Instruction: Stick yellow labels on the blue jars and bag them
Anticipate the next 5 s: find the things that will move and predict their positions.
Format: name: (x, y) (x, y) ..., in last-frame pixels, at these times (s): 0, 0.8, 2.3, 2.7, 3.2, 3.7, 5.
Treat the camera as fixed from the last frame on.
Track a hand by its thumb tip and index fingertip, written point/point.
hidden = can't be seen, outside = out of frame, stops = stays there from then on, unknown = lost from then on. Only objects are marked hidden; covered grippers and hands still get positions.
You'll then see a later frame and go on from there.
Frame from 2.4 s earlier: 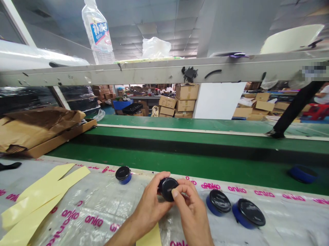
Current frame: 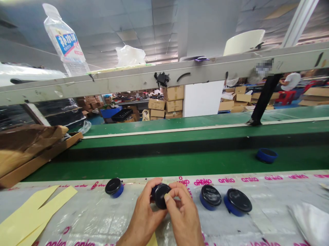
blue jar with black lid: (161, 195) (161, 196) (161, 194) (175, 188) (183, 191) (191, 190) (191, 190)
left hand: (170, 204)/(163, 183) (169, 204)/(162, 183) (167, 207)/(162, 180) (161, 202)/(159, 177) (157, 197)/(158, 181) (158, 197)/(159, 183) unknown
right hand: (169, 195)/(167, 203) (169, 195)/(167, 204) (166, 202)/(167, 177) (174, 194)/(176, 173) (186, 203)/(182, 175) (194, 199)/(189, 180) (220, 164)/(218, 163)

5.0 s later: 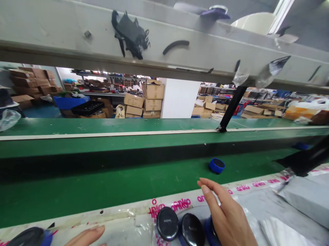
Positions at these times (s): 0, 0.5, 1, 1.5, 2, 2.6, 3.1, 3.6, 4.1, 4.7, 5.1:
blue jar with black lid: (217, 165) (213, 162) (169, 192) outside outside outside outside outside outside stops
right hand: (206, 188)/(201, 183) (209, 161)/(215, 153) (161, 208)/(166, 178) outside outside outside outside outside outside outside outside

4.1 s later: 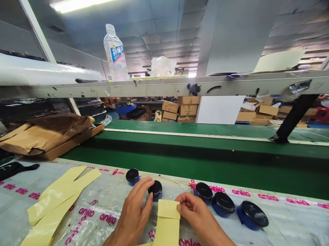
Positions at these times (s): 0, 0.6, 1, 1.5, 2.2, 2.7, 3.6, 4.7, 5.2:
blue jar with black lid: (155, 191) (155, 191) (155, 191) (155, 191) (155, 191) (155, 191) (155, 191) (160, 185) (161, 187)
yellow label backing strip: (168, 224) (164, 235) (165, 235) (164, 234) (166, 245) (158, 243) (154, 238) (154, 234) (154, 234)
left hand: (151, 195)/(155, 183) (166, 208)/(170, 214) (165, 213)/(162, 229) (162, 212)/(156, 226) (166, 217)/(166, 232) (157, 217)/(156, 231) (150, 226)/(150, 207) (163, 190)/(158, 178) (163, 191)/(159, 178)
right hand: (176, 206)/(175, 208) (170, 210)/(165, 213) (172, 221)/(168, 223) (171, 222)/(167, 223) (170, 222)/(166, 226) (174, 200)/(172, 203) (166, 185)/(164, 187) (164, 182)/(162, 184) (164, 184)/(163, 190)

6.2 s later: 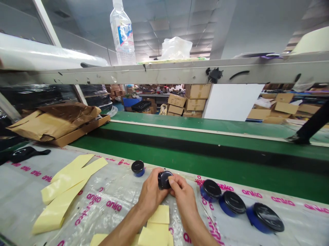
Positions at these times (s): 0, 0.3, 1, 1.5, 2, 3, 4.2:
left hand: (168, 186)/(164, 173) (167, 186)/(165, 171) (167, 187)/(166, 171) (167, 187)/(167, 172) (167, 188)/(167, 172) (172, 190)/(169, 174) (163, 181)/(162, 163)
right hand: (170, 178)/(167, 178) (170, 179)/(167, 179) (171, 181)/(168, 184) (171, 180)/(169, 184) (171, 181)/(169, 184) (175, 176)/(172, 178) (176, 183)/(170, 175)

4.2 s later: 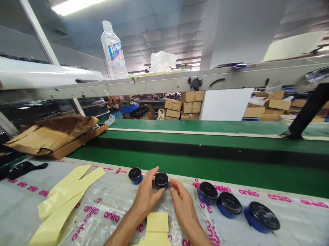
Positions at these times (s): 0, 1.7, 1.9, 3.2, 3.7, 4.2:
blue jar with black lid: (161, 182) (152, 177) stops
left hand: (161, 187)/(159, 169) (121, 157)/(123, 153) (149, 187)/(151, 171) unknown

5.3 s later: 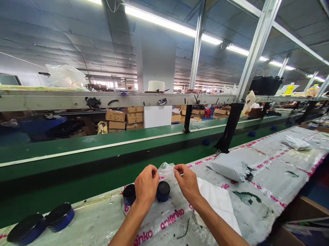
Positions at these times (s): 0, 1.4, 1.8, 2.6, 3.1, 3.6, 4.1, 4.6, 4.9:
blue jar with black lid: (163, 191) (164, 180) (169, 179) (181, 179) (183, 180) (179, 183) stops
small clear plastic bag: (166, 171) (164, 176) (170, 176) (182, 177) (184, 179) (179, 181) stops
small clear plastic bag: hidden hidden hidden hidden hidden hidden (184, 204) (146, 168) (146, 177)
right hand: (175, 169)/(173, 170) (170, 195)/(172, 195) (182, 169)/(178, 167) (211, 209)/(207, 201) (216, 217)/(211, 219) (219, 207)/(219, 215) (189, 188)/(189, 192) (155, 170)/(150, 170) (155, 183)/(152, 185)

